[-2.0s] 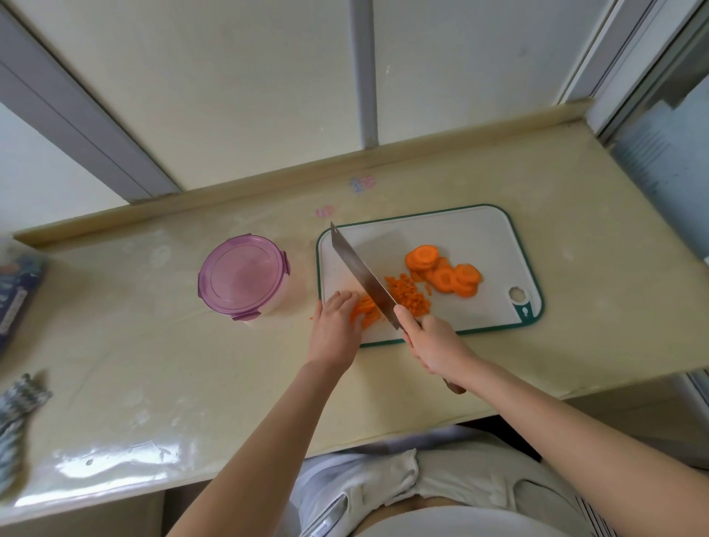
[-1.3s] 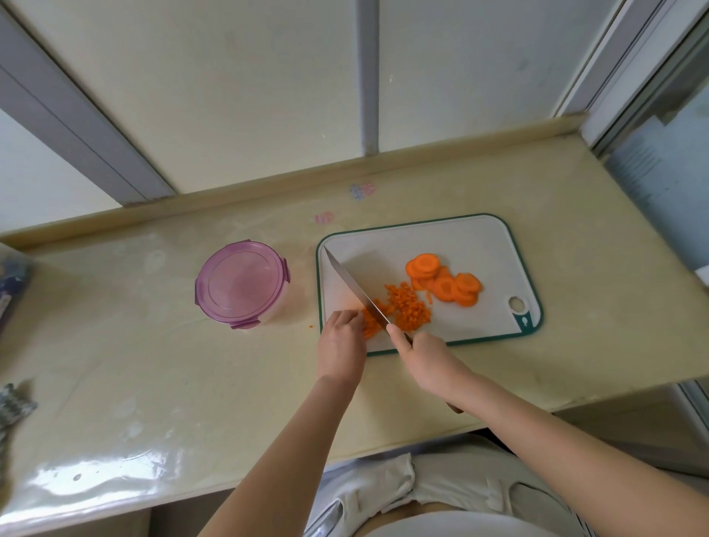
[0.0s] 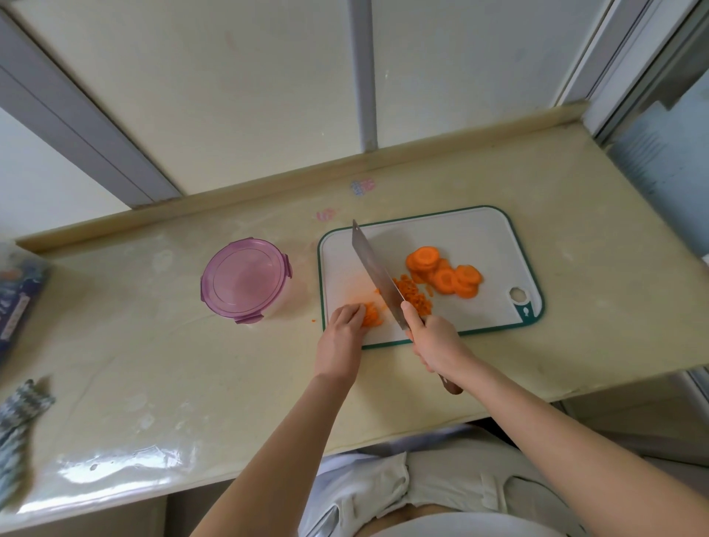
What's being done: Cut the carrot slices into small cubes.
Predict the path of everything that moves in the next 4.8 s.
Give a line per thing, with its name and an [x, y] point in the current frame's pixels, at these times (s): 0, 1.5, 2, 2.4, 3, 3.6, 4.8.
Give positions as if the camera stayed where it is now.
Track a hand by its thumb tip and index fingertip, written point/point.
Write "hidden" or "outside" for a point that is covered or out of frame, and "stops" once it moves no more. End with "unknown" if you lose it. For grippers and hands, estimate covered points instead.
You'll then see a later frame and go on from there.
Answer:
kitchen knife with wooden handle: [389, 291] [379, 283] [374, 295] [369, 294] [379, 281] [376, 298] [387, 288]
left hand: [365, 323]/[361, 303] [369, 319]/[367, 302] [368, 326]/[368, 314] [370, 331]/[368, 313] [365, 322]/[360, 291] [353, 332]/[357, 315] [355, 326]/[360, 316]
right hand: [402, 299]/[412, 341] [391, 292]/[404, 335] [389, 302]/[402, 348] [380, 306]/[396, 347] [395, 291]/[406, 332] [389, 303]/[400, 347] [400, 297]/[412, 338]

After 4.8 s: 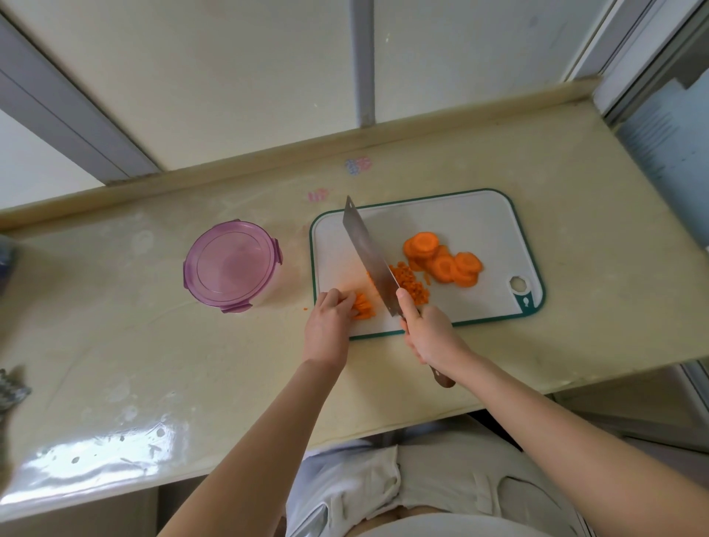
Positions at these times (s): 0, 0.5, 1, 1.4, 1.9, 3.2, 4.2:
kitchen knife with wooden handle: [383, 277] [368, 286] [355, 291] [365, 284] [385, 272] [361, 282] [371, 284]
left hand: [349, 315]/[354, 304] [350, 308]/[350, 292] [348, 313]/[351, 314] [350, 313]/[353, 300] [358, 303]/[360, 291] [354, 321]/[360, 313] [358, 313]/[359, 314]
right hand: [397, 287]/[409, 330] [382, 294]/[394, 339] [366, 305]/[387, 345] [380, 292]/[395, 332] [396, 283]/[406, 324] [376, 295]/[394, 338] [389, 291]/[402, 333]

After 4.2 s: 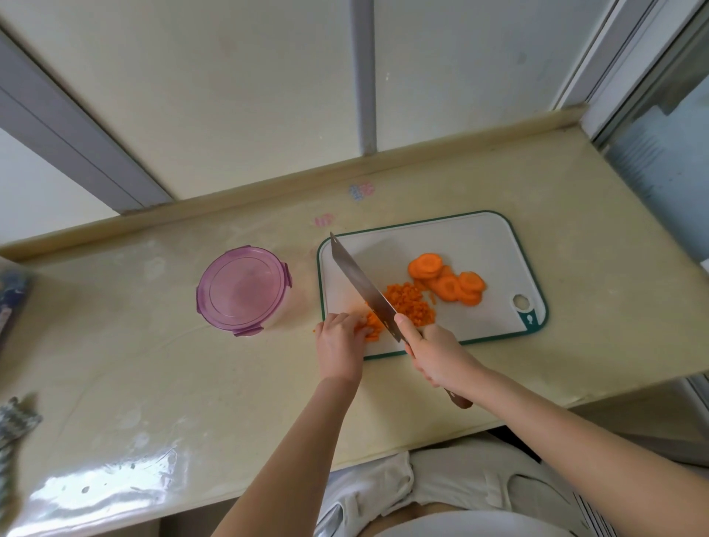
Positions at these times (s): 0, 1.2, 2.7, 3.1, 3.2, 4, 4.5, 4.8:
kitchen knife with wooden handle: [380, 306] [389, 298] [372, 307] [387, 300] [395, 296] [382, 301] [370, 305] [380, 299]
left hand: [366, 334]/[367, 334] [368, 328]/[366, 328] [357, 331]/[362, 332] [357, 331]/[365, 319] [364, 337]/[367, 320] [365, 338]/[367, 330] stops
right hand: [397, 312]/[411, 352] [402, 305]/[415, 348] [387, 316]/[408, 358] [404, 306]/[416, 345] [409, 303]/[418, 343] [396, 311]/[408, 358] [382, 319]/[400, 361] [396, 309]/[410, 350]

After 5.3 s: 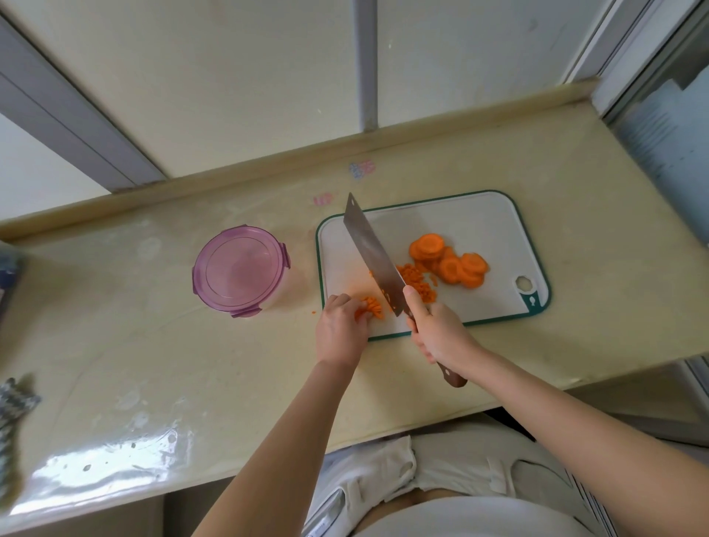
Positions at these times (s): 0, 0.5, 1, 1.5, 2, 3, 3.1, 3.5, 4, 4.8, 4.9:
kitchen knife with wooden handle: [389, 277] [371, 290] [369, 284] [389, 275] [383, 276] [371, 287] [372, 285] [384, 280] [384, 285] [366, 286] [367, 284]
left hand: [364, 319]/[365, 311] [362, 321]/[365, 313] [362, 323]/[367, 313] [369, 311]/[371, 304] [362, 303]/[363, 294] [359, 308]/[364, 307] [357, 307]/[363, 301] [366, 314]/[364, 289] [368, 312]/[366, 294] stops
right hand: [404, 286]/[414, 329] [384, 300]/[399, 346] [383, 296]/[401, 340] [403, 282]/[409, 326] [398, 284]/[409, 328] [383, 300]/[403, 340] [386, 297]/[406, 340] [400, 288]/[409, 329] [397, 292]/[407, 335] [378, 300]/[395, 341] [379, 298]/[398, 340]

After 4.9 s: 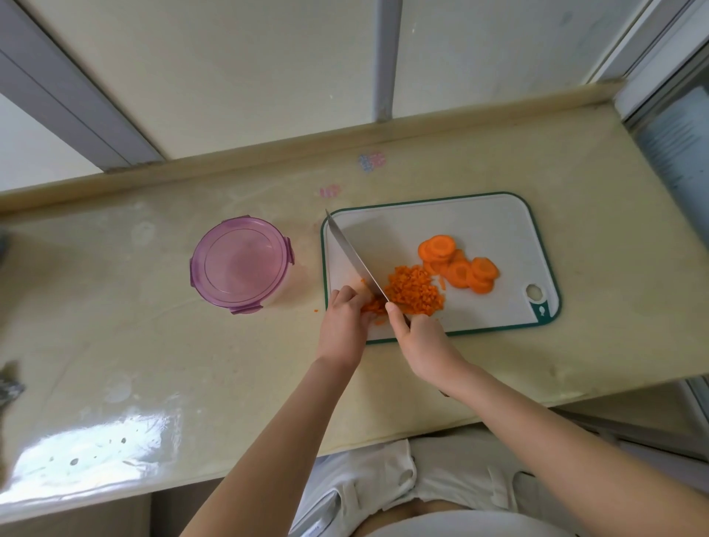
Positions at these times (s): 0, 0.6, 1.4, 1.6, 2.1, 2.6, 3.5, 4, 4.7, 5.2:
kitchen knife with wooden handle: [374, 286] [391, 288] [380, 302] [376, 299] [375, 289] [390, 282] [375, 307] [379, 294] [382, 300] [369, 303]
left hand: [368, 311]/[369, 299] [371, 313]/[368, 300] [361, 310]/[368, 306] [360, 310]/[367, 305] [362, 311]/[367, 308] [361, 311]/[367, 299] [362, 317]/[367, 312] [361, 318]/[361, 317] [357, 315]/[361, 313] [354, 317]/[364, 309]
right hand: [387, 302]/[404, 346] [405, 300]/[415, 344] [392, 311]/[406, 361] [388, 309]/[409, 354] [391, 301]/[410, 346] [404, 290]/[416, 333] [386, 318]/[410, 361] [397, 301]/[409, 345] [397, 306]/[412, 352] [384, 310]/[407, 356]

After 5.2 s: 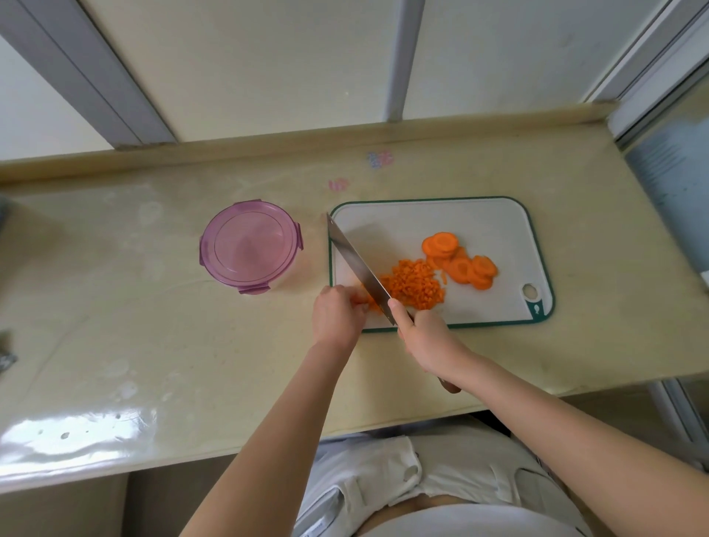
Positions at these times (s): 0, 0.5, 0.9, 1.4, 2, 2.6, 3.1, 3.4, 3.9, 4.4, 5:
kitchen knife with wooden handle: [376, 290] [382, 277] [395, 272] [381, 285] [372, 282] [393, 277] [381, 284] [378, 282] [371, 279] [383, 272] [376, 279]
right hand: [390, 297]/[410, 342] [400, 287]/[409, 327] [408, 281]/[416, 322] [395, 291]/[405, 334] [384, 296]/[400, 337] [405, 286]/[412, 332] [393, 294]/[401, 337] [392, 292]/[400, 336] [382, 293]/[394, 335] [394, 283]/[405, 327] [389, 289]/[400, 334]

